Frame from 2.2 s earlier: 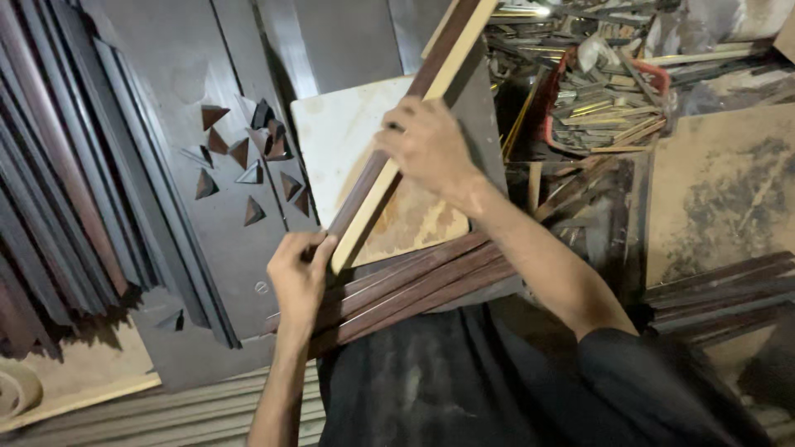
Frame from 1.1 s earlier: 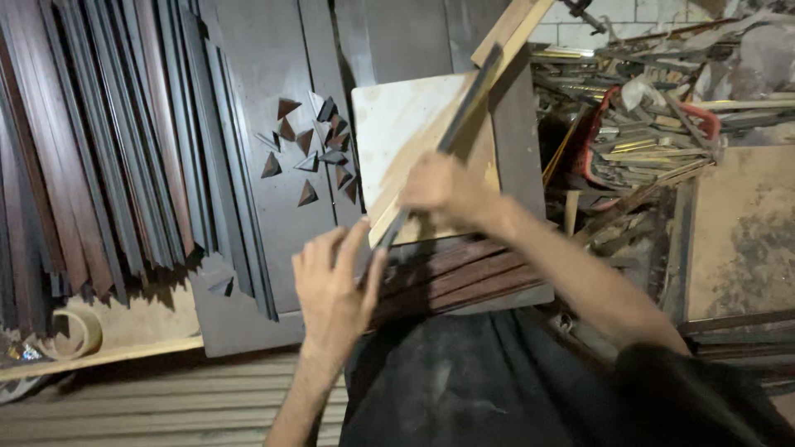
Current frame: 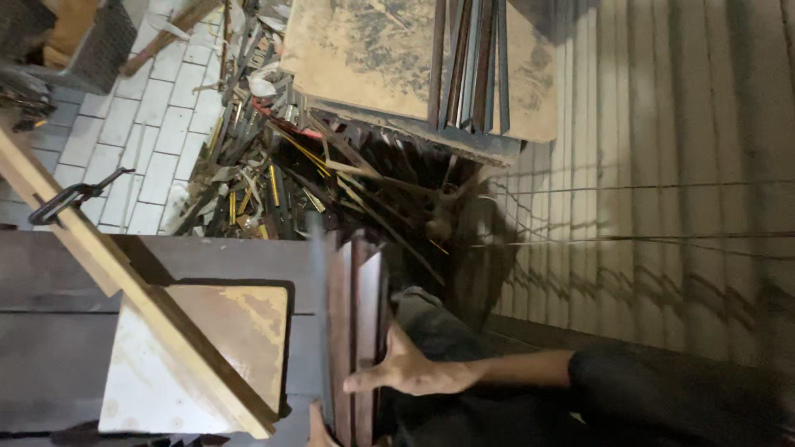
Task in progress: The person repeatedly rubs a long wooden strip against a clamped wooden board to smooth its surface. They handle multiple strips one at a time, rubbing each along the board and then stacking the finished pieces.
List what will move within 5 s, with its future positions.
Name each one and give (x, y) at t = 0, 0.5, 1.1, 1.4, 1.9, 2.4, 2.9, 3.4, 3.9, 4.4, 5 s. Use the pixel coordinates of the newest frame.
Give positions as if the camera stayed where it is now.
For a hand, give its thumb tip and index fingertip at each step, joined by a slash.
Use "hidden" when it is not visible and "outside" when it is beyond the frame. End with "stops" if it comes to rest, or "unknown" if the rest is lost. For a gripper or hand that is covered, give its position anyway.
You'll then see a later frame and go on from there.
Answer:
bundle of brown molding strips: (355, 335) (301, 418) (296, 393) (240, 318) (311, 171) (376, 74) (418, 65) (412, 50) (430, 59) hidden hidden
left hand: (363, 414)/(325, 386) outside/(270, 401) (348, 413)/(305, 387) (378, 415)/(331, 374) (381, 299)/(307, 276) (404, 156)/(340, 133) (375, 214)/(320, 197) (348, 222)/(304, 220) (335, 243)/(304, 243) outside outside
right hand: (350, 386)/(361, 304) outside (334, 442)/(258, 439) (330, 393)/(271, 407) (310, 209)/(296, 179) (361, 90)/(369, 75) (399, 45)/(448, 13) (394, 28)/(390, 4) (392, 47)/(394, 44) unknown

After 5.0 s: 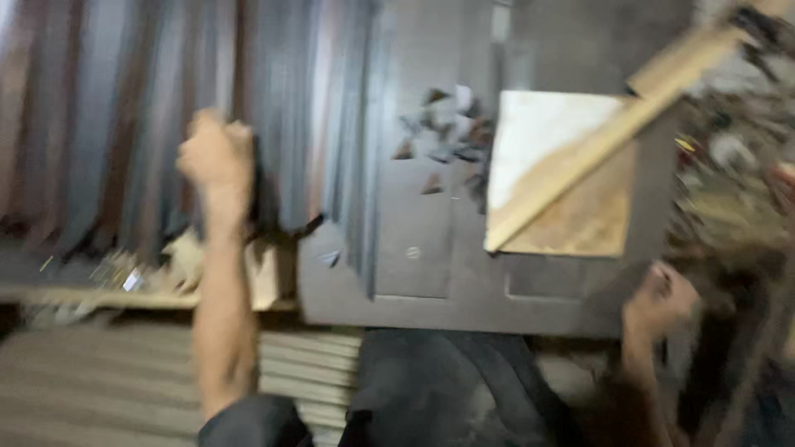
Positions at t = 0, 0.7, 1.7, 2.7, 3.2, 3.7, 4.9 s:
brown molding strip: (224, 87) (270, 176) (283, 154) (268, 100) (294, 85) (305, 46) (550, 161)
left hand: (240, 119)/(212, 117) (251, 172)/(265, 170) (266, 152)/(270, 150) (263, 86)/(273, 93) (276, 68)/(301, 70) (316, 25)/(315, 27) (449, 255)/(441, 245)
right hand: (660, 252)/(661, 254) (658, 268)/(662, 263) (654, 268)/(660, 263) (656, 261)/(660, 262) (661, 265)/(665, 265) (661, 265)/(665, 265) (546, 171)/(560, 155)

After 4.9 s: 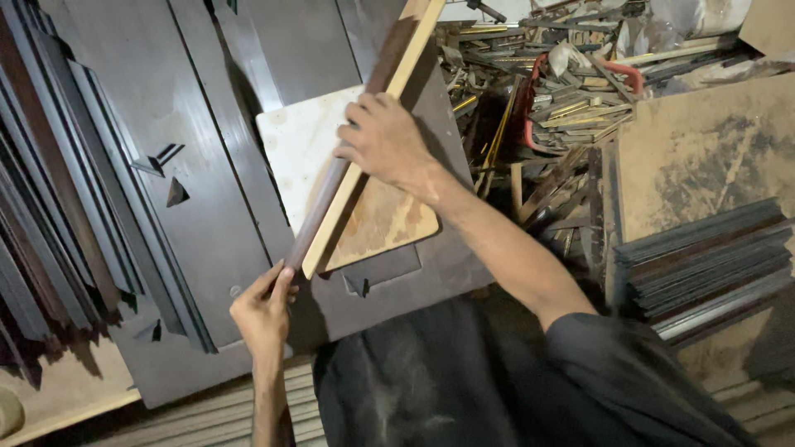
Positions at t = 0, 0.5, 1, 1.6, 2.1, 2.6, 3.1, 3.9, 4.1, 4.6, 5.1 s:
wooden sled board with clamped diagonal fence: (352, 180) (319, 114) (334, 179) (345, 174) (345, 174) (299, 78) (340, 169) (340, 169) (338, 170) (326, 131) (343, 163)
brown molding strip: (350, 143) (321, 108) (372, 138) (378, 304) stops
brown molding strip: hidden hidden (115, 161) (364, 177) (360, 145) (301, 77) (372, 185) (386, 311) stops
brown molding strip: hidden hidden hidden hidden hidden hidden (79, 166) (355, 139) (354, 138) (344, 89) (391, 247)
brown molding strip: hidden hidden hidden hidden hidden hidden hidden hidden hidden (39, 150) (62, 159)
left hand: (287, 274)/(279, 266) (243, 245)/(234, 245) (162, 247)/(138, 253) (289, 299)/(280, 289) (301, 260)/(292, 256) (170, 242)/(148, 238) (120, 282)/(94, 282) (288, 262)/(280, 260) (299, 246)/(292, 250) (138, 237)/(74, 232) (84, 265)/(55, 278)
right hand: (334, 158)/(344, 137) (321, 125)/(305, 117) (353, 191)/(342, 174) (303, 272)/(295, 261) (356, 157)/(350, 150) (313, 80)/(290, 76) (339, 241)/(333, 230) (342, 162)/(338, 156) (355, 206)/(332, 179) (335, 162)/(307, 151) (340, 275)/(325, 275)

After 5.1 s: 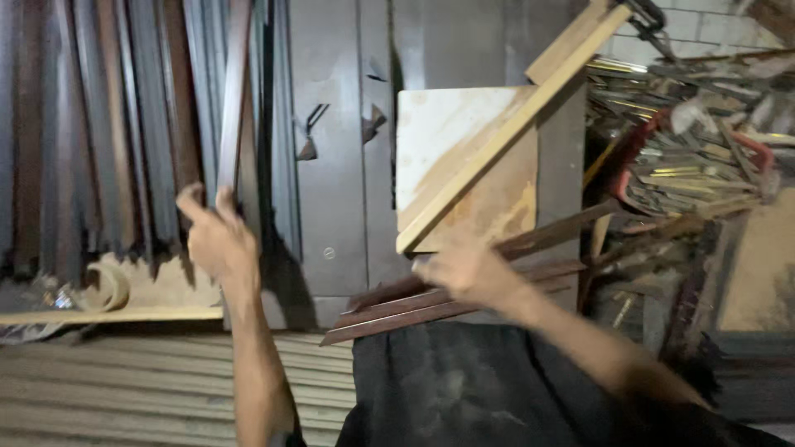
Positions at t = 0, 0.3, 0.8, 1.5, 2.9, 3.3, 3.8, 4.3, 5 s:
wooden sled board with clamped diagonal fence: (470, 169) (470, 169) (470, 169) (467, 161) (465, 169) (464, 86) (471, 168) (471, 168) (463, 158)
brown molding strip: (234, 99) (457, 166) (489, 134) (496, 122) hidden hidden hidden hidden hidden
brown molding strip: hidden hidden hidden hidden (485, 138) (474, 64) (495, 218) hidden hidden
brown molding strip: hidden hidden hidden hidden hidden hidden (218, 99) (461, 136) (481, 145)
left hand: (223, 192)/(199, 196) (378, 245)/(361, 236) (409, 217)/(398, 219) (297, 190)/(273, 186) (401, 228)/(392, 228) (300, 183)/(253, 164) (259, 209)/(235, 202) (382, 236)/(375, 225) (402, 230)/(395, 229)
right hand: (428, 268)/(415, 264) (424, 195)/(419, 185) (483, 138)/(487, 132) (462, 185)/(445, 160) (444, 207)/(429, 186) (447, 114)/(445, 108) (427, 227)/(417, 233) (437, 156)/(437, 156) (453, 213)/(437, 189)

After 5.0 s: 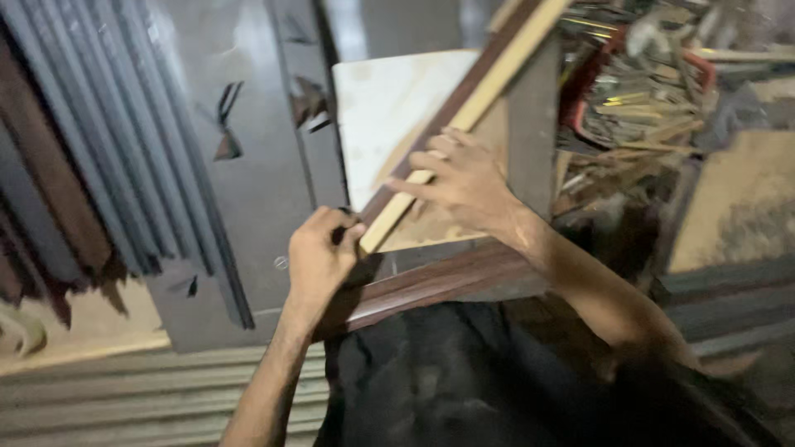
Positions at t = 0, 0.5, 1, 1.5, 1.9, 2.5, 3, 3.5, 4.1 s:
wooden sled board with clamped diagonal fence: (425, 149) (417, 135) (430, 165) (430, 165) (430, 165) (413, 21) (433, 159) stops
brown molding strip: (441, 118) (459, 69) (438, 242) hidden hidden hidden hidden hidden hidden
brown molding strip: hidden (56, 52) (27, 114) (419, 115) (448, 99) outside (446, 133) (429, 291) (429, 291)
brown molding strip: hidden hidden hidden hidden hidden hidden (86, 54) (335, 133) (440, 104)
left hand: (360, 226)/(352, 225) (161, 164)/(92, 148) (166, 203)/(97, 216) (335, 236)/(324, 221) (364, 208)/(352, 202) (170, 163)/(104, 150) (166, 173)/(132, 176) (297, 250)/(283, 246) (356, 220)/(346, 214)
right hand: (416, 201)/(396, 176) (425, 150)/(392, 139) (401, 249)/(384, 251) (399, 118)/(401, 116) (467, 65)/(468, 54) (410, 36)/(388, 23) (413, 196)/(407, 182) (399, 247)/(389, 226) (431, 135)/(433, 120)

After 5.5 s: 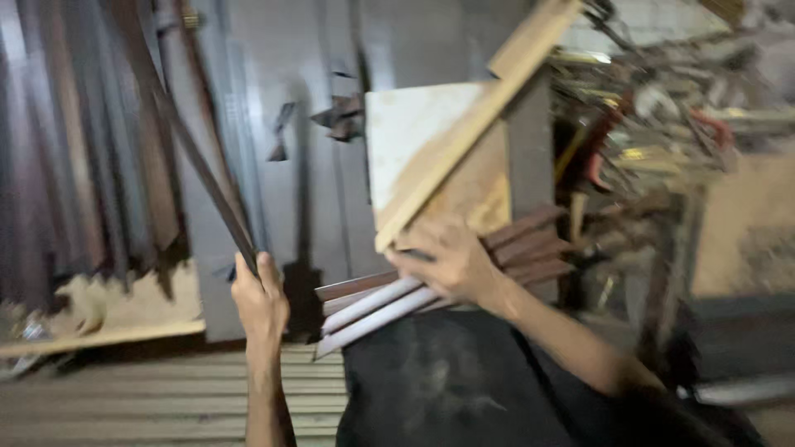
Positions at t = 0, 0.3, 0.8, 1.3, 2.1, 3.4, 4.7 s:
brown molding strip: (184, 143) (434, 140) (445, 141) (451, 133) (433, 191) hidden hidden
brown molding strip: hidden hidden hidden hidden (150, 96) (452, 139) (461, 280)
left hand: (266, 254)/(264, 258) (358, 256)/(347, 244) (363, 241)/(359, 236) (362, 230)/(354, 230) (186, 203)/(192, 211) (372, 228)/(368, 219) (368, 255)/(359, 236)
right hand: (410, 271)/(394, 256) (397, 188)/(407, 174) (434, 157)/(439, 143) (424, 181)/(404, 174) (423, 206)/(421, 200) (425, 192)/(404, 178) (389, 223)/(402, 189)

